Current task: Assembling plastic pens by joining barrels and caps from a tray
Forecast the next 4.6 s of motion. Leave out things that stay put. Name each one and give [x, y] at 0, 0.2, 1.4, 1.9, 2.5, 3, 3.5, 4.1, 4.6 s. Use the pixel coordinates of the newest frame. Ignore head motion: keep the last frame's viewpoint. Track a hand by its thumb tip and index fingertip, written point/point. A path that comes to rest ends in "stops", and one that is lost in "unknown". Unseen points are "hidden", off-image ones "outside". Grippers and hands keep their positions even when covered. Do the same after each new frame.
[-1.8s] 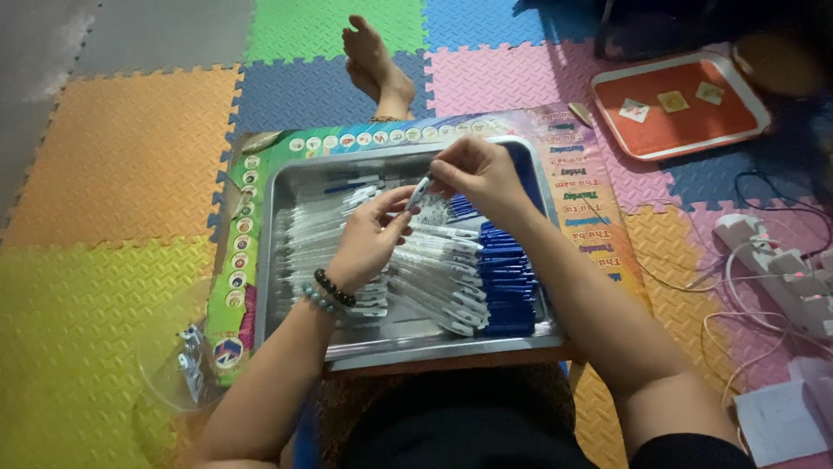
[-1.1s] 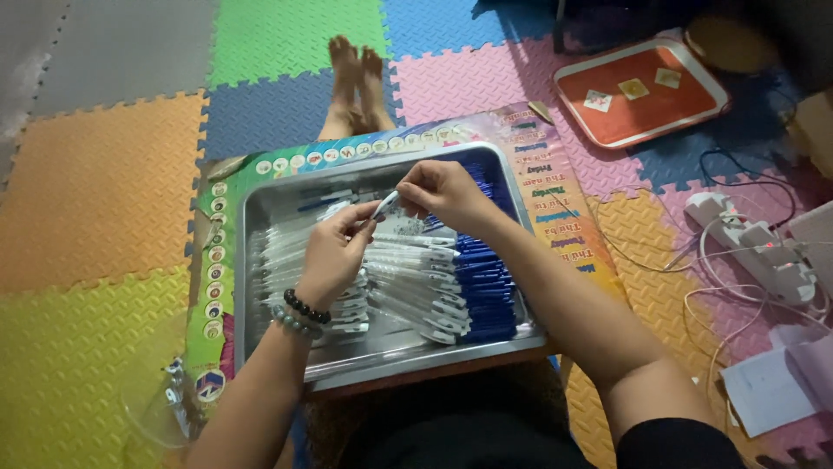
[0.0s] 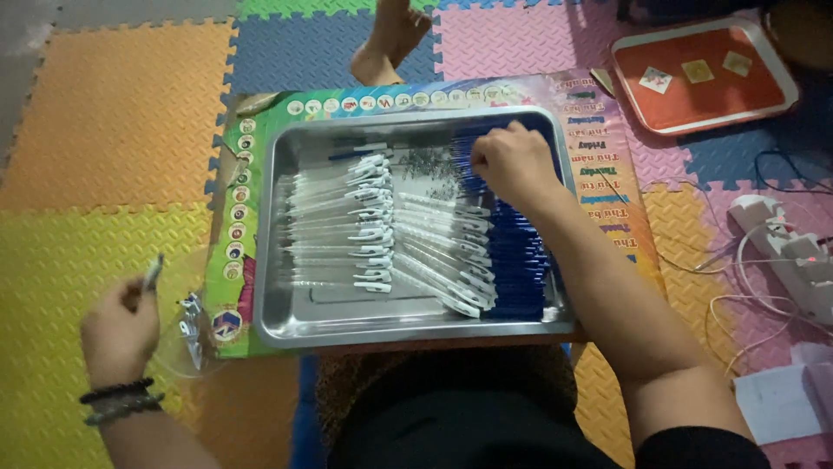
clear pen barrel with white clip: [151, 276] [183, 312] hidden hidden hidden hidden hidden hidden hidden
clear pen barrel with white clip: hidden hidden hidden hidden [427, 169] [425, 175] [426, 176] [424, 175] [393, 153]
left hand: [153, 297]/[148, 287] [182, 323]/[176, 323] [422, 178]/[431, 180] [450, 223]/[451, 218] [415, 189]/[419, 176] [411, 193]/[418, 176] [412, 194]/[419, 177] [408, 193]/[416, 175] [402, 179]/[400, 152]
right hand: [481, 165]/[479, 163] [483, 179]/[482, 174] [483, 151]/[472, 140] [482, 159]/[475, 152] [471, 159]/[455, 140] [470, 149]/[463, 136] [460, 155]/[454, 151] [469, 141]/[453, 146] [498, 124]/[486, 97]

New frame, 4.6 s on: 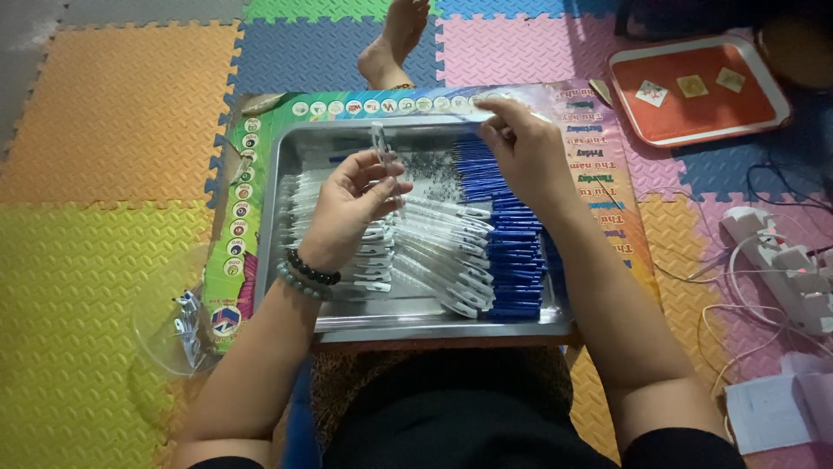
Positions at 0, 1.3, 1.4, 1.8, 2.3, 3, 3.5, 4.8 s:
clear pen barrel with white clip: [384, 154] [436, 195] [432, 188] [432, 185] [439, 195] stops
left hand: [392, 180]/[391, 154] [423, 220]/[434, 193] [422, 218]/[431, 190] [421, 216]/[429, 187] [424, 225]/[437, 196] [427, 219]/[437, 191] stops
right hand: [487, 127]/[475, 100] [473, 140]/[458, 131] [490, 138]/[487, 131] [498, 218]/[501, 214] [492, 184]/[479, 162] [474, 156]/[463, 137] [479, 149]/[469, 143] [481, 147]/[469, 130]

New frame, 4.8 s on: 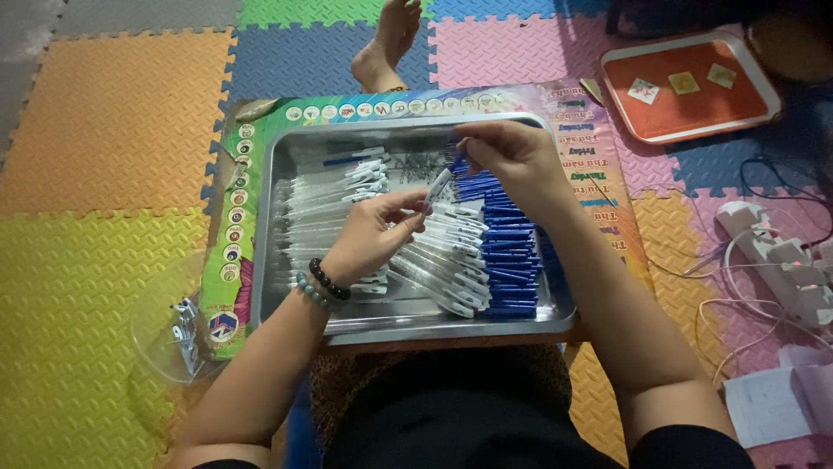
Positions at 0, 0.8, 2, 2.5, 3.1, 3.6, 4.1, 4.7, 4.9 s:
clear pen barrel with white clip: [436, 189] [435, 188] [176, 291] hidden hidden hidden hidden hidden hidden
clear pen barrel with white clip: hidden hidden hidden hidden hidden [453, 170] [452, 167] [429, 155] [428, 154]
left hand: [422, 217]/[431, 190] [418, 217]/[426, 194] [179, 318]/[174, 312] [296, 181]/[306, 162] [421, 201]/[423, 205] [433, 203]/[441, 181] [433, 201]/[442, 182] [431, 196]/[431, 178] [430, 195]/[431, 176]
right hand: [473, 146]/[460, 129] [457, 162]/[455, 165] [457, 197]/[463, 189] [466, 191]/[461, 185] [475, 172]/[459, 154] [479, 137]/[485, 124] [475, 143]/[479, 134] [567, 378]/[577, 392] [578, 374]/[588, 382]

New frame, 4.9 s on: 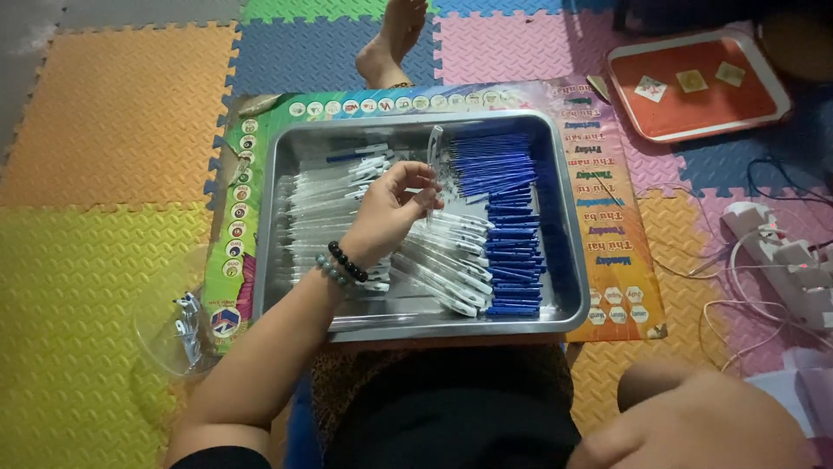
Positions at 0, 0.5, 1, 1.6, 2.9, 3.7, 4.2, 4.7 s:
clear pen barrel with white clip: [432, 151] [437, 152] [434, 156] [445, 169] [450, 173] [459, 181] stops
left hand: [434, 192]/[435, 173] [436, 195]/[437, 176] [430, 196]/[433, 172] [431, 205]/[438, 177] [433, 206]/[443, 178] [440, 210]/[450, 182] [443, 213]/[452, 185] [445, 215]/[450, 189]
right hand: [582, 370]/[591, 378] [605, 332]/[627, 333] [511, 186]/[523, 185] [529, 138]/[517, 136] [507, 158]/[504, 144] [498, 137]/[500, 124] [493, 144]/[487, 134] [484, 152]/[476, 147]

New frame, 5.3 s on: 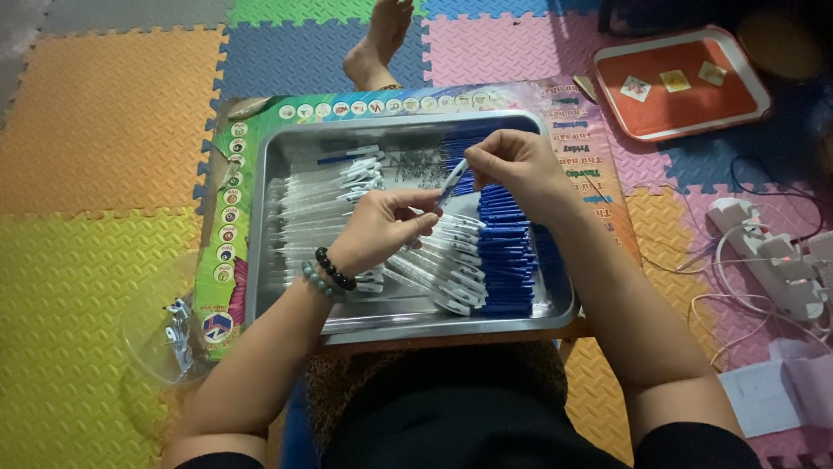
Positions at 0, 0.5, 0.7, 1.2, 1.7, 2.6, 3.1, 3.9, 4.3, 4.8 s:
clear pen barrel with white clip: [452, 181] [419, 177] [223, 185] hidden hidden hidden hidden hidden hidden hidden
clear pen barrel with white clip: hidden hidden hidden hidden hidden [421, 178] [415, 183] [415, 189] [417, 188] [277, 124]
left hand: [431, 220]/[437, 192] [393, 208]/[408, 181] [228, 219]/[217, 181] [175, 332]/[157, 318] [328, 215]/[338, 204] [410, 198]/[415, 173] [416, 206]/[409, 178] [410, 207]/[413, 183] [411, 207]/[416, 182] [287, 141]/[272, 120]
right hand: [472, 153]/[470, 157] [457, 146]/[453, 151] [443, 168]/[437, 164] [428, 198]/[435, 193] [446, 172]/[442, 169] [447, 158]/[443, 153] [484, 167]/[482, 169] [476, 152]/[467, 152] [441, 153]/[433, 156] [335, 157]/[336, 158]

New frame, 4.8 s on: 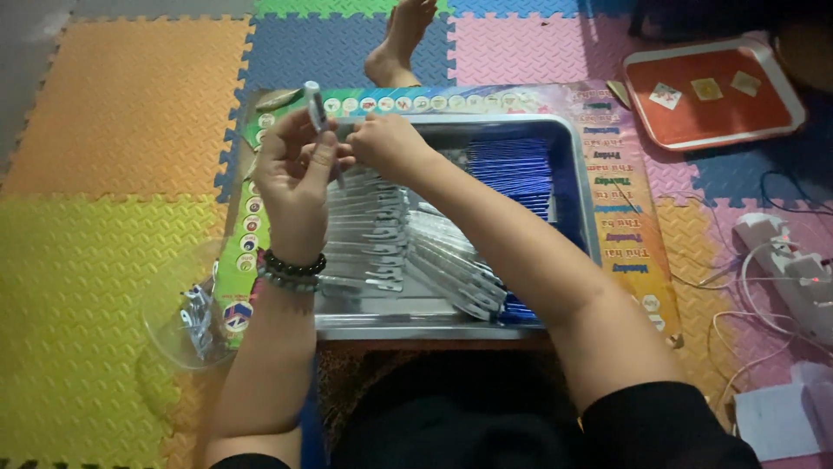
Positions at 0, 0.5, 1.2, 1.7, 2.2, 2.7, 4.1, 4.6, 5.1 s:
clear pen barrel with white clip: [318, 115] [363, 129] [458, 176] [460, 177] [458, 179] [403, 149] hidden hidden hidden
clear pen barrel with white clip: hidden hidden hidden hidden hidden hidden [480, 219] [486, 192] [477, 188]
blue pen plunger cap: hidden hidden [494, 132] [484, 151] hidden hidden hidden hidden hidden
left hand: [327, 132]/[312, 110] [368, 147]/[355, 122] [452, 200]/[454, 173] [452, 199]/[455, 173] [452, 200]/[452, 175] [388, 183]/[396, 149] [463, 229]/[470, 224] [474, 217]/[481, 202] [466, 216]/[470, 189]
right hand: [363, 150]/[365, 151] [367, 143]/[366, 141] [490, 129]/[500, 103] [493, 144]/[486, 134] [482, 156]/[476, 156] [497, 151]/[489, 132] [504, 160]/[507, 144] [513, 169]/[515, 158] [522, 164]/[520, 160]

